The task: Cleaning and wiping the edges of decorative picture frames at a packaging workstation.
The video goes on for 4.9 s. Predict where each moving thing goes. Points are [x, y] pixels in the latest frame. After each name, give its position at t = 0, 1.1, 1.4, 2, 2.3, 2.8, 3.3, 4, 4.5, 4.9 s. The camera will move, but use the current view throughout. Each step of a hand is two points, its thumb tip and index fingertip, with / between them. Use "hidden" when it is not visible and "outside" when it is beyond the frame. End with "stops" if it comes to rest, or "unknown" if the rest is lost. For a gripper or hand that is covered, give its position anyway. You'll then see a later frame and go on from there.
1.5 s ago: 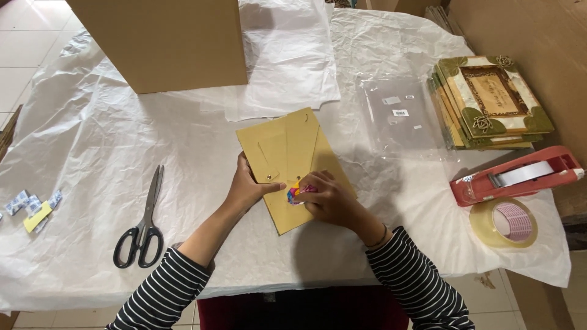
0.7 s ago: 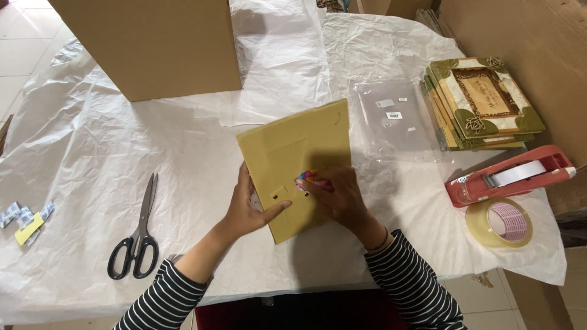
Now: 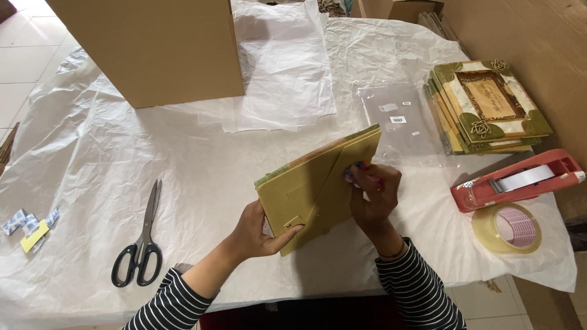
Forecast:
decorative picture frame with green corners: [316, 186] [317, 194] [313, 194] [286, 173] [263, 168] [220, 169] [179, 180] [150, 204] [155, 225] [134, 246]
small multicolored cloth: [360, 174] [289, 202] [319, 174] [327, 172] [309, 178] [303, 168] [223, 205] [183, 302] [185, 299] [178, 274]
left hand: [300, 226]/[282, 191] [297, 234]/[276, 195] [290, 229]/[265, 185] [250, 201]/[236, 169] [227, 193]/[221, 165] [180, 190]/[181, 163] [105, 183]/[125, 184] [96, 175]/[133, 181] [113, 182]/[147, 183] [108, 202]/[138, 194]
right hand: [360, 174]/[352, 171] [298, 218]/[289, 214] [314, 188]/[316, 189] [334, 178]/[326, 184] [315, 183]/[309, 188] [312, 172]/[313, 178] [215, 210]/[226, 210] [187, 311]/[190, 308] [195, 299]/[194, 305] [185, 271]/[179, 277]

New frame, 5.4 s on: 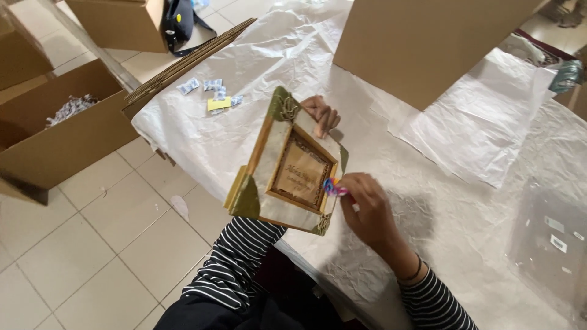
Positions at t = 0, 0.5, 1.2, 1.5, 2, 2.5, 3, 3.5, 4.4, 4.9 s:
decorative picture frame with green corners: [295, 167] [304, 179] [446, 197] [443, 202] [446, 209] [443, 211] [451, 217] [446, 218] [437, 224] [435, 224]
small multicolored cloth: [334, 189] [365, 212] [505, 216] [508, 218] [543, 225] [560, 239] [576, 256] [544, 252] [491, 235] [465, 224]
left hand: [312, 130]/[328, 124] [319, 142]/[336, 131] [410, 154]/[426, 147] [423, 179]/[418, 157] [408, 186]/[405, 165] [405, 185]/[403, 167] [403, 187]/[401, 169] [395, 193]/[392, 173] [392, 204]/[390, 185] [394, 206]/[391, 184]
right hand: [343, 191]/[337, 186] [364, 212]/[362, 203] [494, 206]/[505, 210] [503, 208]/[511, 211] [536, 221]/[549, 224] [550, 233]/[560, 223] [573, 248]/[572, 244] [534, 247]/[533, 238] [481, 238]/[496, 225] [464, 222]/[481, 215]

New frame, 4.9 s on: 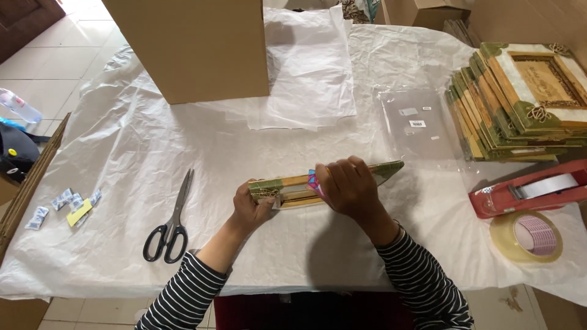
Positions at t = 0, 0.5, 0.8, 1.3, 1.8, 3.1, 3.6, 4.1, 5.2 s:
decorative picture frame with green corners: [314, 188] [306, 178] [310, 174] stops
small multicolored cloth: [315, 181] [361, 149] [392, 132] [382, 140] [382, 141] [385, 143] [386, 142] [386, 145] [389, 150]
left hand: [276, 198]/[261, 182] [268, 180]/[257, 167] stops
right hand: [313, 179]/[319, 166] [351, 154]/[359, 131] [388, 133]/[380, 125] [369, 140]/[373, 128] [373, 145]/[375, 130] [391, 146]/[378, 125] [391, 140]/[376, 150] [389, 141]/[374, 137] [395, 146]/[381, 160]

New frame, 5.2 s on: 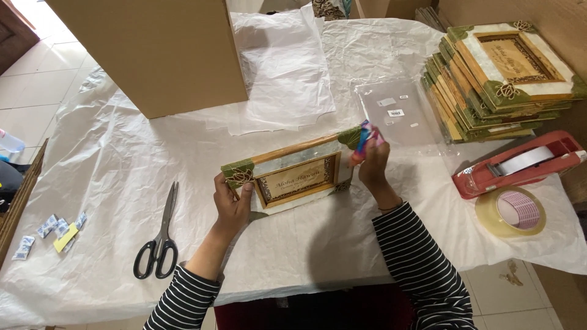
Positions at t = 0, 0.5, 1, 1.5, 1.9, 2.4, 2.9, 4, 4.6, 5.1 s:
decorative picture frame with green corners: [292, 174] [292, 174] [293, 173] [294, 175] [293, 175] [274, 183] [224, 234] [225, 233] [222, 229] [224, 228]
small multicolored cloth: [366, 140] [360, 141] [362, 141] [365, 142] [364, 141] [352, 150] [322, 175] [222, 269] [205, 258] [240, 249]
left hand: [248, 182]/[236, 171] [248, 182]/[236, 169] [248, 183]/[235, 170] [250, 182]/[237, 170] [243, 178]/[232, 165] [217, 178]/[204, 162] [170, 253]/[170, 250] [184, 264]/[180, 259] [185, 262]/[180, 257] [185, 260]/[180, 253]
right hand: [371, 136]/[360, 151] [356, 139]/[352, 153] [361, 138]/[353, 153] [350, 143]/[351, 148] [348, 143]/[348, 153] [339, 151]/[340, 164] [312, 183]/[321, 168] [225, 270]/[227, 271] [213, 260]/[205, 259] [248, 246]/[243, 255]

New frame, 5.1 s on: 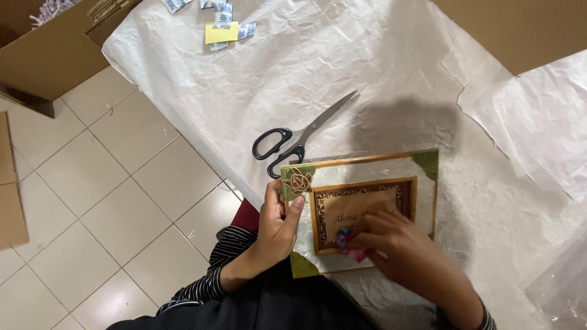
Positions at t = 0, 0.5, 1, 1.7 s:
decorative picture frame with green corners: [361, 215] [360, 224] [358, 230] [436, 248]
small multicolored cloth: [350, 243] [387, 206] [386, 231] [483, 247]
left hand: [300, 199]/[297, 179] [300, 203]/[297, 189] [301, 208]/[298, 191] [409, 226]/[406, 193]
right hand: [360, 250]/[350, 254] [394, 220]/[388, 209] [398, 242]/[387, 229] [493, 251]/[490, 250]

